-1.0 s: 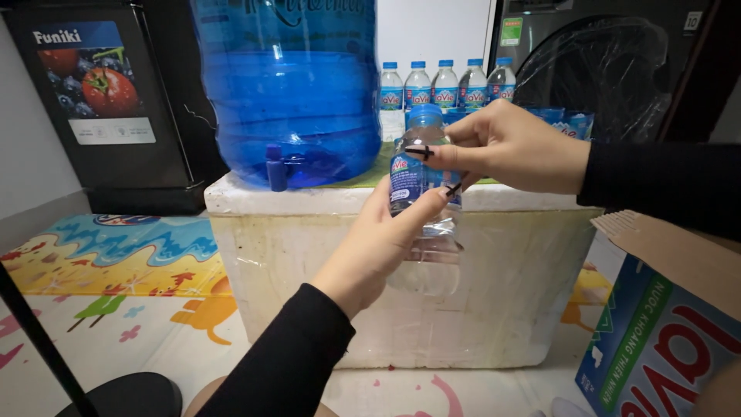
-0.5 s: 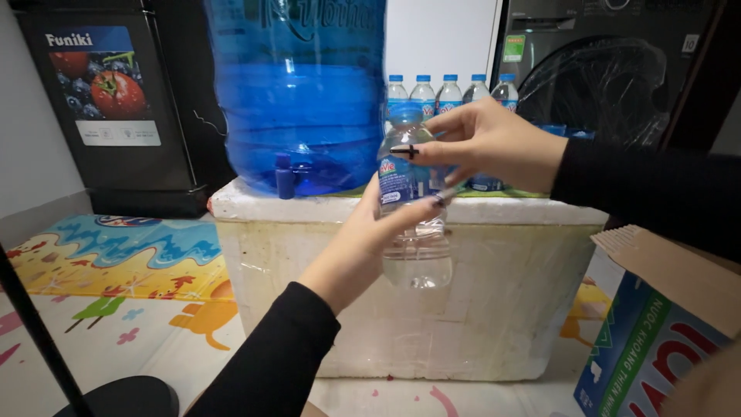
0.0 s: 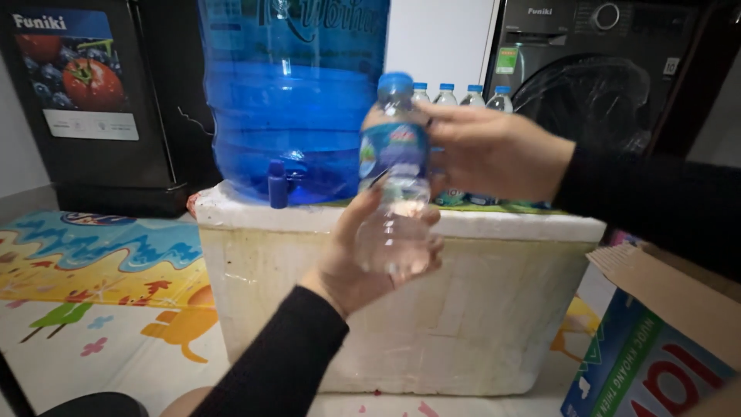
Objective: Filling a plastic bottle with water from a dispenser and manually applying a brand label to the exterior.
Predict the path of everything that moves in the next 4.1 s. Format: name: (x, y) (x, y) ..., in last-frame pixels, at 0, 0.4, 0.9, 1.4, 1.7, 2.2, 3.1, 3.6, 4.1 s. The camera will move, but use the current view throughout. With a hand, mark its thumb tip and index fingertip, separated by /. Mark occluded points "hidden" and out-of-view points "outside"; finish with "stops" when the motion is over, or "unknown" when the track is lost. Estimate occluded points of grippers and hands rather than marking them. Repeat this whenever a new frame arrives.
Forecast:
filled water bottle with LaVie label: (395, 180) (433, 54) (414, 67) (406, 99) (408, 104) hidden hidden hidden hidden
clear unlabeled plastic bottle: hidden hidden hidden hidden hidden hidden outside outside (731, 202)
left hand: (375, 193)/(430, 186) (449, 90)/(425, 78) (418, 106)/(387, 77) (422, 118)/(382, 101) (406, 147)/(373, 132) (445, 108)/(423, 104) (631, 156)/(620, 148) (655, 255)/(643, 264) (612, 151)/(621, 143)
right hand: (437, 127)/(385, 117) outside/(456, 20) (417, 18)/(430, 31) (400, 92)/(415, 95) (403, 98)/(414, 100) (423, 96)/(423, 95) (638, 218)/(641, 224) (669, 260)/(677, 259) (647, 148)/(628, 183)

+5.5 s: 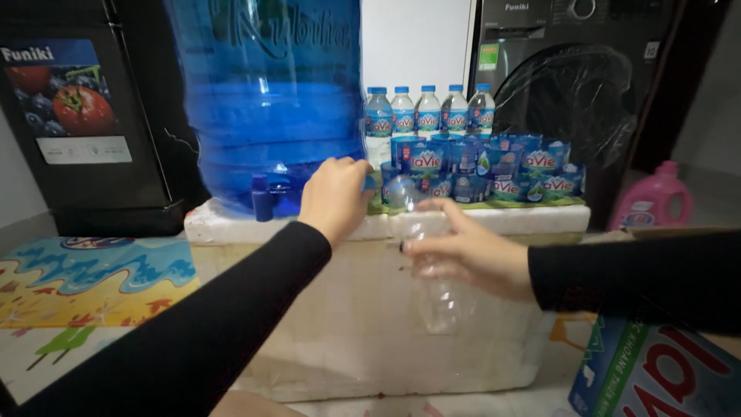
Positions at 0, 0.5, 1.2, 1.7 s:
clear unlabeled plastic bottle: (426, 255) (381, 325) (298, 291) (290, 277)
small blue bottle cap: (369, 183) (370, 191) (372, 203) (372, 203)
left hand: (369, 194)/(368, 175) (370, 204)/(376, 185) (275, 175)/(280, 169) (283, 167)/(288, 170)
right hand: (406, 249)/(415, 210) (381, 321)/(369, 283) (287, 298)/(306, 262) (278, 281)/(299, 250)

